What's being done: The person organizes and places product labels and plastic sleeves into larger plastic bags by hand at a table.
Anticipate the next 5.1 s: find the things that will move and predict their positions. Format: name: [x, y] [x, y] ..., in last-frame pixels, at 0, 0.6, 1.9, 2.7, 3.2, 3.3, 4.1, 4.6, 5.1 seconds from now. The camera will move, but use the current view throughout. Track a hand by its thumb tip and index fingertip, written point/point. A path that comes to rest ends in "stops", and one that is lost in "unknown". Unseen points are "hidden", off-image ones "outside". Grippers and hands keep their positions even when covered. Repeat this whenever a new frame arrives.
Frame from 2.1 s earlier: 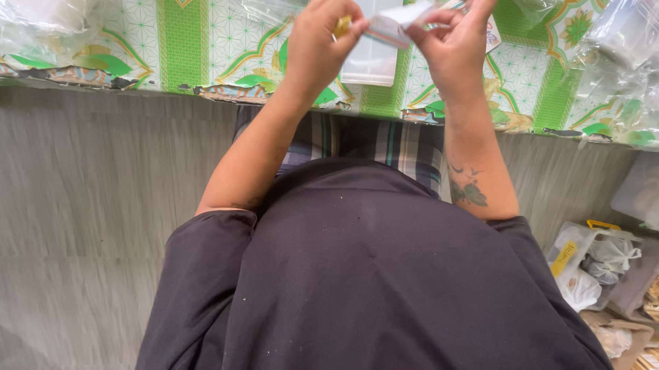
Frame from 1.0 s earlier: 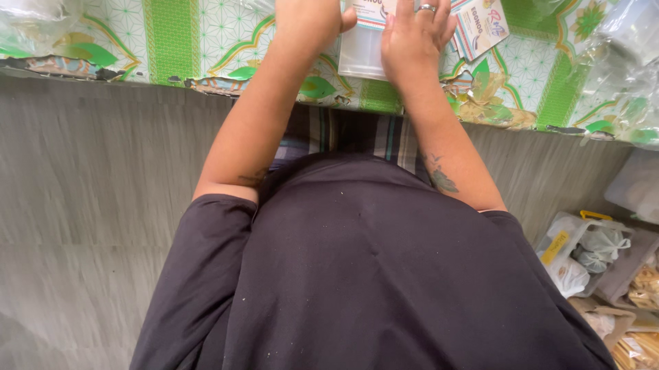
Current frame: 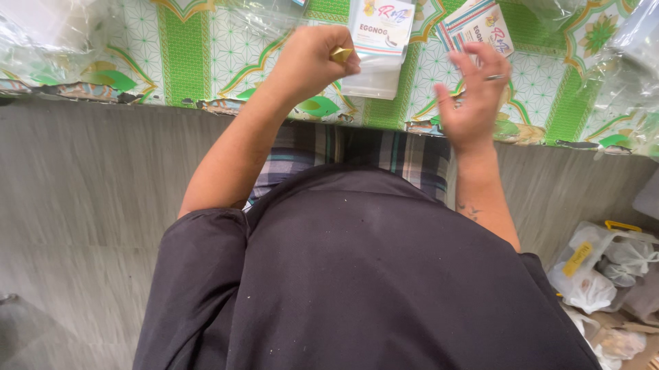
Eggnog sticker label: [381, 27] outside stops
clear plastic sleeve: [377, 53] outside stops
Eggnog sticker label: [484, 33] [484, 33] [484, 33] [484, 33] [484, 33] [484, 33] [483, 41] [492, 37] [422, 71]
crumpled yellow paper scrap: [341, 53] [224, 13] [350, 39] [344, 29] [350, 39] [344, 43] [273, 24] hidden hidden
left hand: [358, 61]/[348, 54] [228, 2]/[224, 5] [350, 45]/outside [344, 37]/outside [352, 46]/outside [353, 51]/outside [290, 25]/[296, 8] [326, 29]/[341, 13] [393, 55]/[375, 54]
right hand: [435, 83]/[454, 58] [398, 80]/[407, 49] [393, 36]/outside unknown

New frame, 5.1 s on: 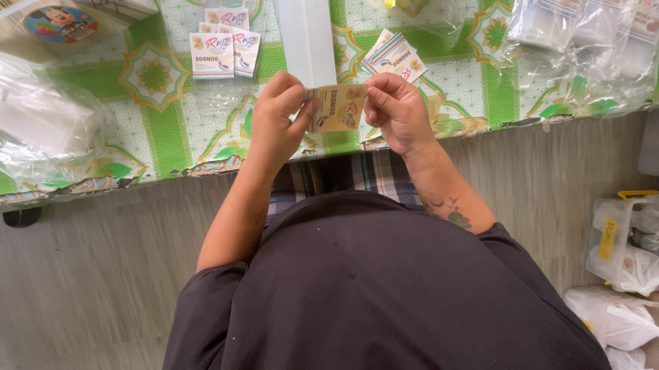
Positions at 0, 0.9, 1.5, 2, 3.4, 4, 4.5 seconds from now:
Eggnog sticker label: [338, 107] [323, 118] [331, 127] [330, 122] [331, 131] [332, 137] [311, 91]
left hand: [316, 100]/[301, 103] [313, 108]/[302, 108] [325, 124]/[329, 114] [327, 119]/[336, 111] [324, 127]/[328, 120] [325, 131]/[328, 124] [337, 116]/[327, 107]
right hand: [374, 86]/[369, 85] [355, 122]/[355, 111] [358, 116]/[361, 110] [359, 115]/[359, 111] [351, 129]/[349, 126] [353, 131]/[345, 131] [349, 115]/[351, 118]

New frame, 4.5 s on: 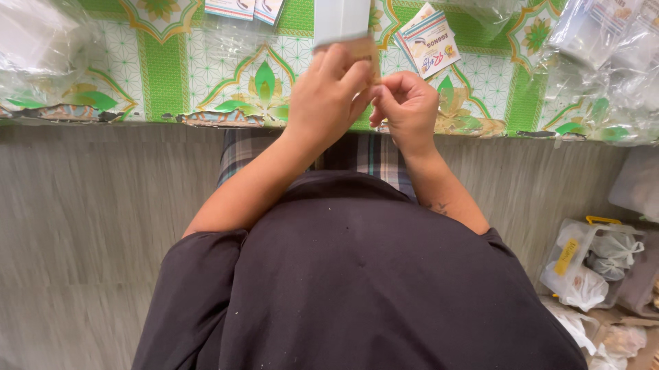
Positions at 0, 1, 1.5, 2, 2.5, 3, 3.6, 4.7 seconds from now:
Eggnog sticker label: [348, 49] [313, 48] [379, 27] [352, 28] [352, 37] [349, 31] [345, 29] outside
clear plastic sleeve: [342, 21] [342, 21] [342, 21] [342, 21] [342, 21] [342, 21] [353, 46] outside
yellow backing paper: hidden [438, 6] [442, 13] [442, 13] [442, 13] [442, 13] [452, 9] [440, 43]
left hand: [371, 84]/[365, 70] [296, 38]/[300, 51] [293, 17]/[299, 20] [324, 37]/[312, 40] [323, 47]/[325, 18] [337, 71]/[322, 17] [325, 46]/[323, 47] [401, 18]/[440, 25]
right hand: [379, 87]/[380, 90] [410, 37]/[453, 0] [379, 40]/[382, 34] [358, 45]/outside [351, 55]/[369, 25] [364, 44]/[389, 5] [446, 23]/outside [390, 87]/[401, 43]

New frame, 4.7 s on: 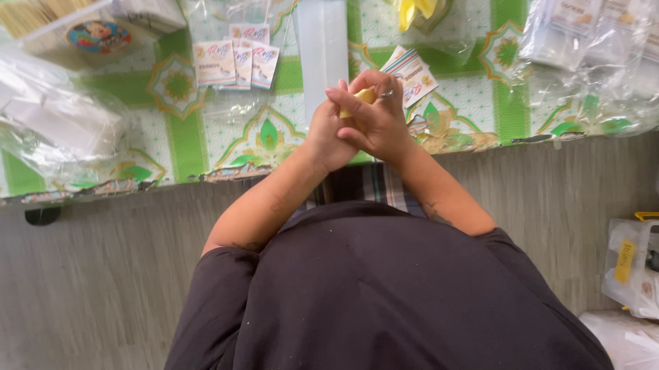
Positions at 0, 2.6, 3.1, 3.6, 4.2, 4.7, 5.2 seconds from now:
Eggnog sticker label: [414, 80] [414, 80] [412, 83] [395, 88] [359, 112] [349, 151] [352, 157]
right hand: [340, 137]/[342, 103] [435, 57]/[433, 38] [418, 106]/[420, 87] [416, 93]/[406, 93] [371, 122]/[365, 118] [366, 142]/[366, 137] [376, 138]/[374, 134]

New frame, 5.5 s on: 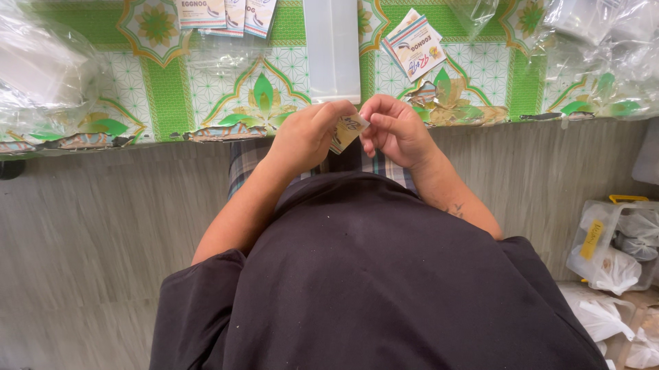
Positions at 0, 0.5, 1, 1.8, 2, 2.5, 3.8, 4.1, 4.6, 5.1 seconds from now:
Eggnog sticker label: [348, 132] [347, 131] [345, 127] [343, 128] [335, 125] [322, 96] [306, 61] [322, 51] stops
left hand: [334, 122]/[349, 108] [336, 121]/[349, 109] [338, 121]/[351, 104] [336, 118]/[347, 100] [329, 111]/[340, 92] [349, 115]/[340, 111] [316, 58]/[312, 62] [321, 59]/[316, 48] [319, 57]/[309, 60] [319, 57]/[304, 26]
right hand: [374, 117]/[370, 116] [363, 125]/[361, 118] [359, 116]/[358, 112] [370, 113]/[355, 111] [365, 111]/[359, 106] [355, 108]/[353, 109] [346, 62]/[361, 50] [355, 53]/[366, 52] [345, 49]/[361, 52] [348, 49]/[353, 26]

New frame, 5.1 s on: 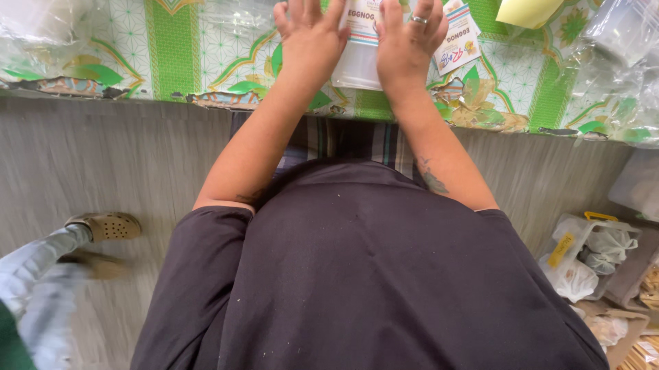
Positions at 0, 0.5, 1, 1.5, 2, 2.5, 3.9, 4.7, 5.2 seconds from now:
Eggnog sticker label: [362, 21] outside stops
clear plastic sleeve: [358, 53] [370, 47] [288, 15] outside stops
Eggnog sticker label: [457, 42] [457, 42] [457, 42] [477, 36] [464, 47] [477, 36] [421, 79] [404, 81] [427, 41]
left hand: [348, 30]/outside [353, 90]/[367, 57] outside [202, 33]/[221, 14] [228, 36]/[251, 27] [281, 40]/[302, 37] [378, 70]/[400, 35] [380, 71]/[397, 63] [404, 70]/[402, 60]
right hand: [380, 27]/[392, 1] [447, 22]/outside [449, 74]/[471, 49] [434, 72]/[454, 45] [439, 65]/[452, 18] [452, 38]/[473, 8] [417, 74]/[419, 75] [413, 79]/[407, 77] [414, 64]/[417, 67]

